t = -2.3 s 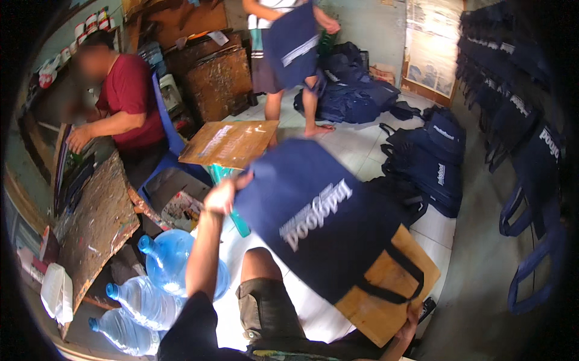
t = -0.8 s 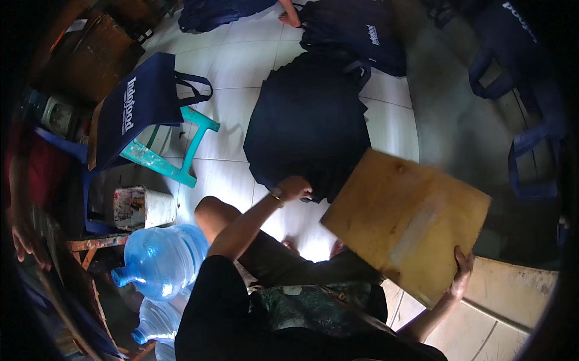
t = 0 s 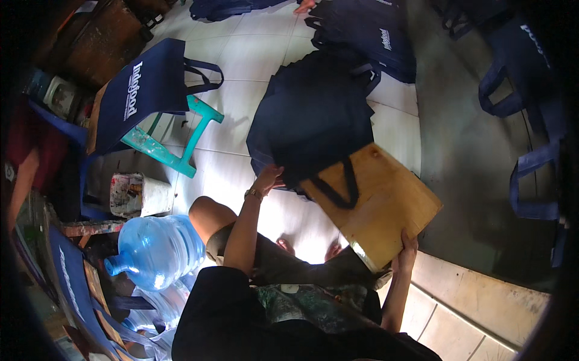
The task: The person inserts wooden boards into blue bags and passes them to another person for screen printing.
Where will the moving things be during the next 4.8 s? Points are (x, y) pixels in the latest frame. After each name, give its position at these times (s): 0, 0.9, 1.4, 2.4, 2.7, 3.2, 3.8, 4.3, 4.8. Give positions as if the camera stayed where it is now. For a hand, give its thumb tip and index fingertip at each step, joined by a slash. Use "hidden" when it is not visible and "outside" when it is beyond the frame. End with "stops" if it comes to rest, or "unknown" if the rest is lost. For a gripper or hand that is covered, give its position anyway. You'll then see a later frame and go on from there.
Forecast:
yellow wooden board: (375, 206) (325, 253) (320, 255) (294, 158) (129, 232) (114, 269) (104, 304) (104, 304) hidden
worn brown wooden board: (101, 302) (101, 302) (101, 302) (114, 330) hidden outside (362, 192) (376, 205) (386, 237)
navy tote bag: (317, 122) (309, 164) (288, 170) (149, 133) (68, 301) (75, 316) (82, 329) stops
navy tote bag: (72, 284) (72, 284) (72, 284) (78, 311) hidden hidden (328, 82) (348, 98) (316, 168)
left hand: (283, 166)/(286, 167) (267, 230)/(267, 224) (248, 241)/(250, 231) outside unknown
right hand: (405, 230)/(408, 219) (372, 215)/(372, 219) (377, 211)/(369, 211) (300, 62)/(287, 60) (76, 182)/(78, 188) (62, 276)/(61, 252) (404, 205)/(401, 190) (366, 206)/(366, 195) (374, 253)/(381, 228)

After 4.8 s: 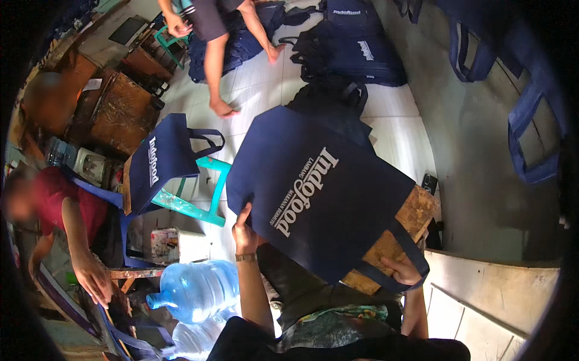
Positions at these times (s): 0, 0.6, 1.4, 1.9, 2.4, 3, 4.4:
worn brown wooden board: (394, 242) (395, 239) (394, 185) (420, 193) (441, 213) (376, 247) (343, 248)
navy tote bag: (317, 194) (315, 202) (185, 124) (167, 150) (152, 157) stops
left hand: (241, 202)/(249, 192) (241, 216)/(239, 206) (128, 156)/(125, 153) (139, 181)/(127, 196) (353, 223)/(353, 215) (319, 187)/(321, 192) (282, 200)/(287, 197)
right hand: (385, 259)/(389, 235) (388, 257)/(391, 234) (425, 250)/(425, 235) (444, 261)/(454, 245) (457, 278)/(472, 260) (420, 266)/(424, 251) (386, 170)/(386, 180)

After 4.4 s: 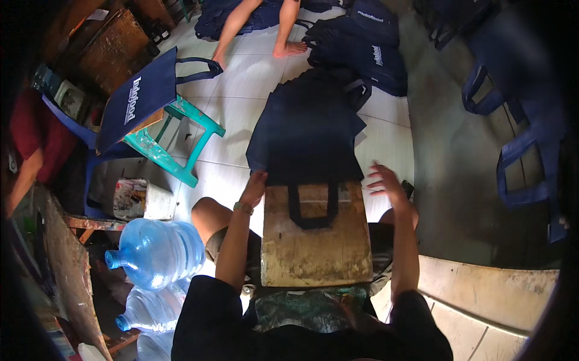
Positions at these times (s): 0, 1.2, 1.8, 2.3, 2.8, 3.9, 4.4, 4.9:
yellow wooden board: hidden hidden hidden hidden hidden hidden (68, 263) (264, 222)
worn brown wooden board: (317, 235) (273, 266) (127, 301) (113, 298) (99, 310) (103, 336) stops
navy tote bag: hidden hidden hidden hidden hidden hidden (44, 289) (123, 183)
navy tote bag: (306, 140) (151, 184) hidden (67, 313) (61, 327) hidden hidden hidden
left hand: (264, 173)/(268, 171) (216, 278)/(199, 271) (123, 356)/(119, 357) (109, 349)/(104, 345) (121, 349)/(100, 349) (249, 267)/(236, 278) (240, 270)/(220, 275) (193, 270)/(184, 260)
right hand: (379, 167)/(374, 177) (328, 206)/(325, 193) (169, 333)/(147, 331) (112, 296)/(81, 287) (95, 278)/(84, 260) (31, 255)/(39, 261) (55, 243)/(61, 246) (290, 186)/(285, 188)

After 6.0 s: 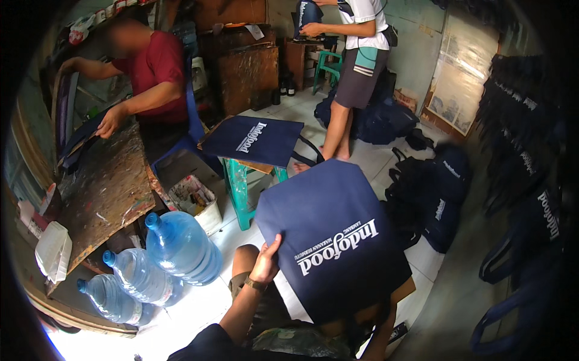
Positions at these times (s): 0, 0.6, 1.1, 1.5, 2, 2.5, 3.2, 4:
navy tote bag: (333, 239) (317, 235) (322, 239) (320, 245) stops
left hand: (276, 237)/(284, 232) (261, 235)/(270, 231) (271, 242)/(278, 238) stops

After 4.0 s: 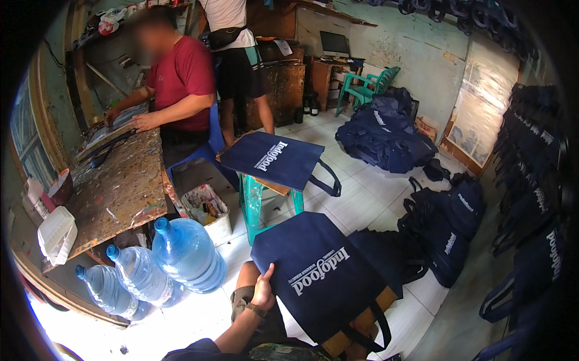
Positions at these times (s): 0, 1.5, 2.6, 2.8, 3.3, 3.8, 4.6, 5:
yellow wooden board: hidden hidden hidden hidden (398, 324) outside (346, 339) (370, 338)
navy tote bag: (319, 273) (321, 273) (330, 271) (329, 259) (272, 167) stops
navy tote bag: hidden hidden hidden hidden hidden (354, 277) (357, 267) (362, 269)
left hand: (272, 266)/(279, 263) (274, 266)/(281, 264) (277, 255)/(282, 254) (269, 239)/(272, 235) (239, 151)/(213, 157) (317, 325)/(321, 322) (324, 286)/(319, 287) (333, 284)/(332, 286)

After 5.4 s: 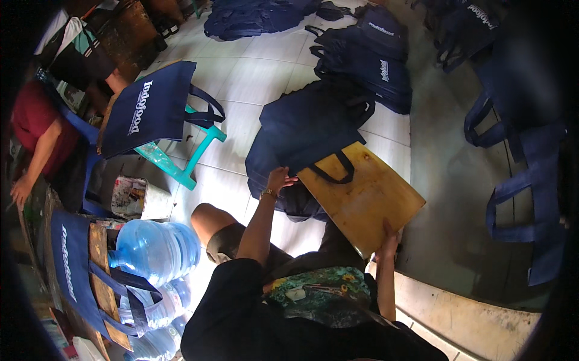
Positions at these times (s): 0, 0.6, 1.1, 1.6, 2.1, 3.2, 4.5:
yellow wooden board: (362, 198) (361, 198) (360, 192) (358, 189) (316, 191) (314, 251) (99, 278)
worn brown wooden board: (105, 284) (105, 284) (105, 284) (105, 284) (105, 284) (105, 284) outside
navy tote bag: (305, 131) (304, 130) (302, 128) (297, 128) (295, 122) (309, 151) (68, 278)
left hand: (287, 166)/(288, 172) (282, 168)/(284, 172) (281, 171)/(285, 175) (285, 175)/(287, 179) (254, 159)/(256, 154) (260, 247)/(261, 244) unknown
right hand: (386, 222)/(387, 215) (387, 223)/(386, 218) (386, 219)/(386, 214) (377, 217)/(378, 211) (362, 144)/(357, 146) (369, 220)/(366, 210) (73, 245)/(81, 234)

